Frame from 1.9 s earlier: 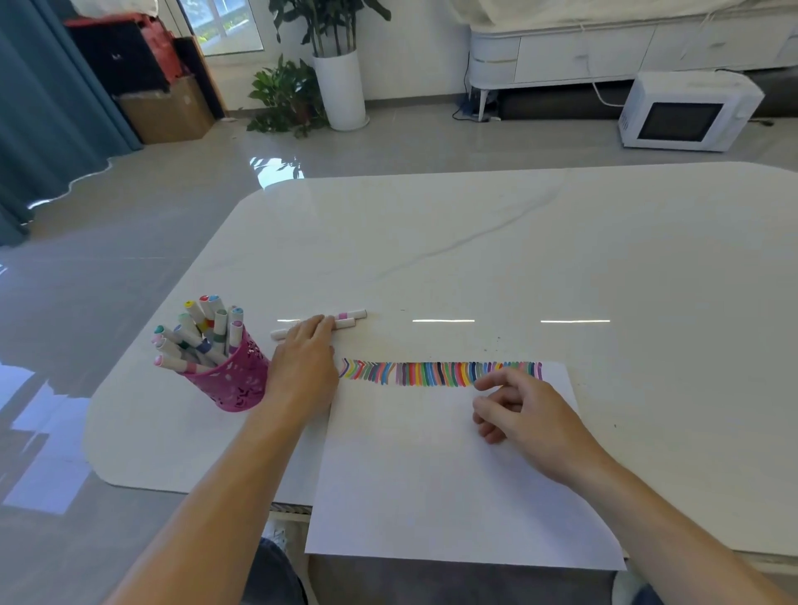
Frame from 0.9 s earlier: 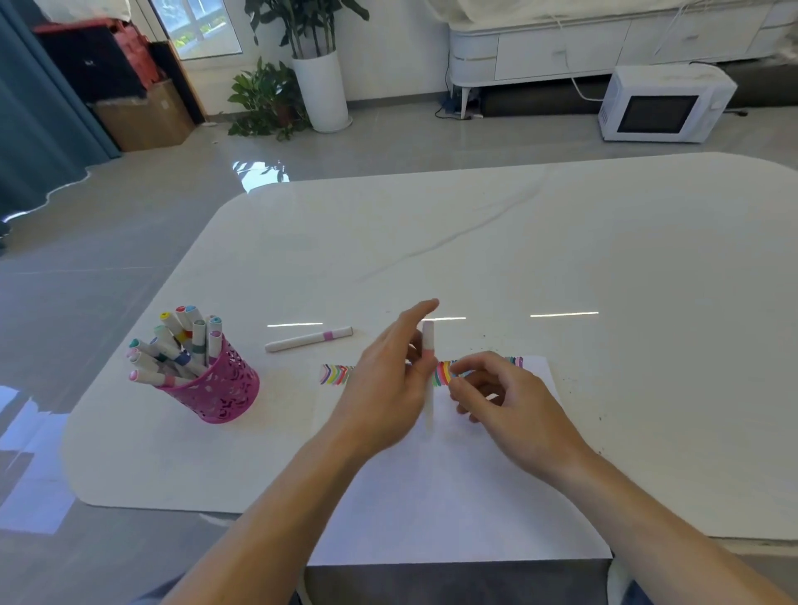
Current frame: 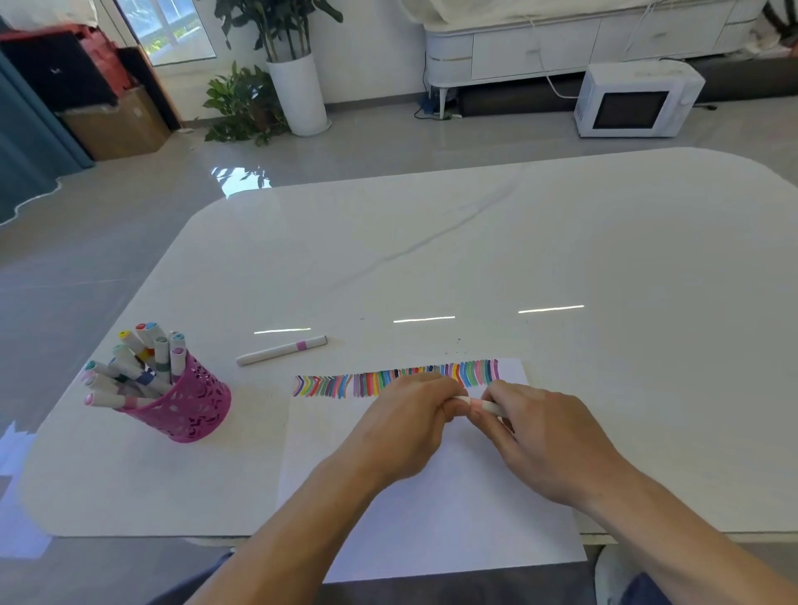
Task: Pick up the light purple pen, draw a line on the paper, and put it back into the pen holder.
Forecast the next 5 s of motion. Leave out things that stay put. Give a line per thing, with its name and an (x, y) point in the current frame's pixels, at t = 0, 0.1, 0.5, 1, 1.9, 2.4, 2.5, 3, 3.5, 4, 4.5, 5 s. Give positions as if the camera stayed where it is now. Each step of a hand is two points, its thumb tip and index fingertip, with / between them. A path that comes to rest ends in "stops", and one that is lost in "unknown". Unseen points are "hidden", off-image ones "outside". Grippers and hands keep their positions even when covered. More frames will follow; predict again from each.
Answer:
white marker pen with pink band: (480, 404) (483, 407) (509, 402) (545, 377) (549, 374) (546, 375) (547, 375) (545, 373) (547, 376) (555, 377) (539, 344) (513, 336)
left hand: (464, 392)/(462, 406) (469, 392)/(467, 407) (444, 374)/(452, 372) (464, 386)/(477, 379) (477, 397)/(481, 390) (476, 397)/(481, 388) (477, 396)/(482, 387) (477, 395)/(481, 390) (479, 395)/(482, 386) (478, 394)/(482, 385) (465, 368)/(470, 357) (439, 360)/(456, 356)
right hand: (468, 408)/(492, 421) (473, 408)/(501, 425) (493, 393)/(538, 424) (550, 354)/(519, 350) (515, 359)/(533, 371) (511, 364)/(532, 376) (511, 364)/(531, 375) (511, 360)/(530, 371) (511, 365)/(534, 378) (519, 368)/(542, 382) (505, 337)/(511, 339) (500, 330)/(491, 343)

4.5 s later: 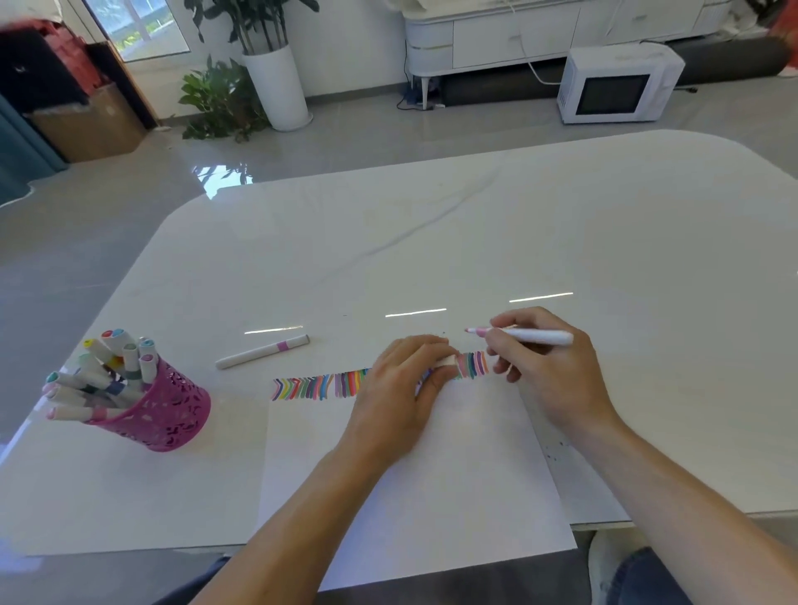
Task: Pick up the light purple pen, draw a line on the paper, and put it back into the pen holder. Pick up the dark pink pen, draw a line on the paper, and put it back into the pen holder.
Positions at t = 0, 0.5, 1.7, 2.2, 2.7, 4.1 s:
white marker pen with pink band: (521, 334) (493, 328) (450, 348) (209, 340) (96, 359) hidden
white marker pen with purple band: (263, 352) (263, 352) (263, 352) (263, 352) (263, 352) (282, 363)
left hand: (448, 362)/(453, 351) (420, 356)/(438, 350) (394, 355)/(414, 351) (193, 303)/(209, 288) (96, 335)/(102, 315) (267, 366)/(276, 356)
right hand: (487, 329)/(494, 331) (480, 322)/(472, 336) (451, 345)/(435, 355) (414, 380)/(414, 383) (396, 399)/(396, 398) (428, 391)/(426, 394)

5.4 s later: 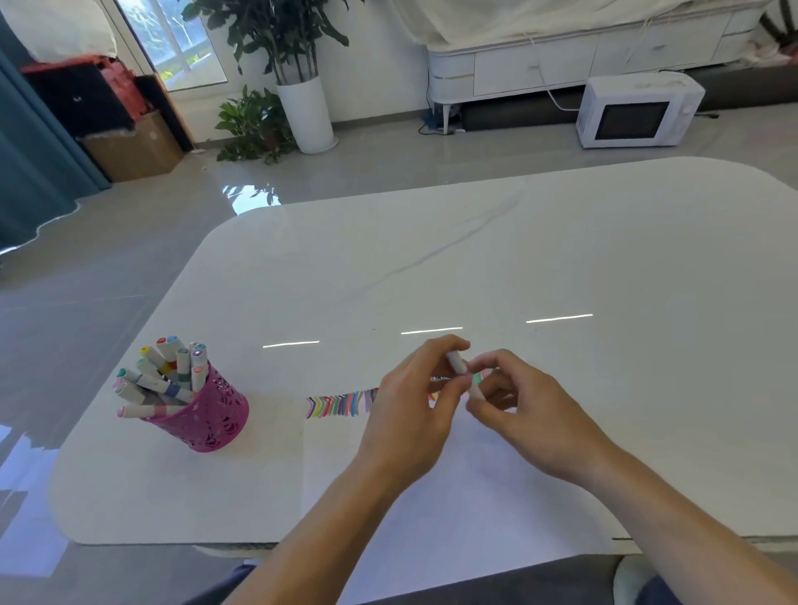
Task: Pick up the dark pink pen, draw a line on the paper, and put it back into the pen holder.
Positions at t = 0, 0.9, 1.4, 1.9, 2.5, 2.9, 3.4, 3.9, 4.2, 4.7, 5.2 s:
white marker pen with purple band: (458, 367) (498, 400) (531, 369) (523, 357) (559, 377) (551, 377) (555, 377) (559, 376) (566, 372) (565, 334) (515, 355)
left hand: (461, 377)/(470, 348) (473, 392)/(484, 398) (465, 386)/(471, 380) (495, 395)/(495, 389) (494, 403)/(494, 399) (491, 403)/(494, 396) (493, 402)/(495, 396) (493, 402)/(495, 394) (494, 400)/(494, 394) (476, 370)/(484, 356) (448, 386)/(460, 377)
right hand: (468, 396)/(465, 378) (479, 392)/(516, 417) (519, 358)/(534, 394) (532, 374)/(523, 347) (528, 370)/(538, 375) (520, 367)/(533, 375) (521, 371)/(539, 380) (522, 379)/(553, 386) (530, 372)/(548, 379) (540, 331)/(526, 349) (496, 351)/(499, 366)

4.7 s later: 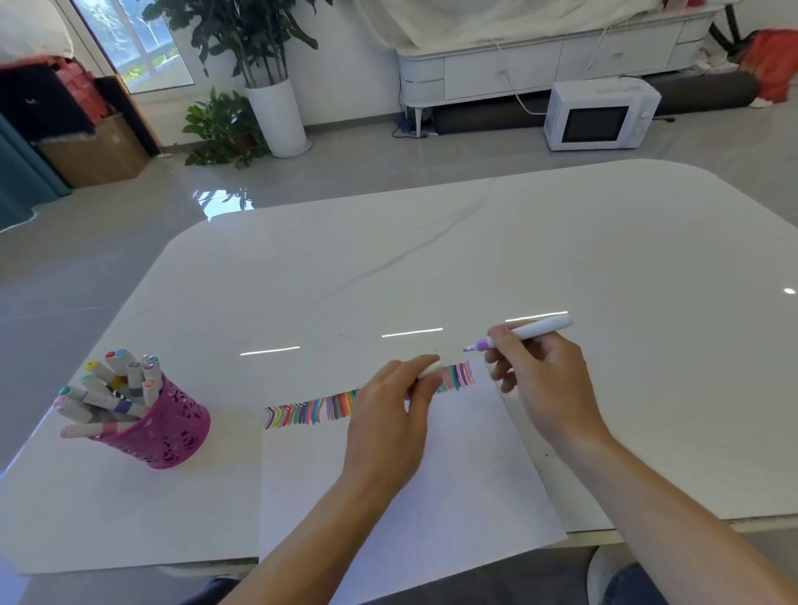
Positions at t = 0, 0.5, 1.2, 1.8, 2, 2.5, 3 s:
white marker pen with purple band: (520, 333) (471, 356) (456, 369) (362, 370) (257, 376) (106, 382) (134, 390)
left hand: (436, 372)/(444, 358) (408, 389)/(420, 380) (404, 386)/(422, 388) (328, 361)/(335, 359) (256, 347)/(265, 340) (103, 360)/(100, 333) (147, 381)/(146, 371)
right hand: (497, 331)/(484, 350) (452, 352)/(455, 368) (437, 367)/(436, 378) (399, 403)/(406, 401) (386, 435)/(391, 411) (384, 440)/(384, 419) (385, 437)/(385, 418)

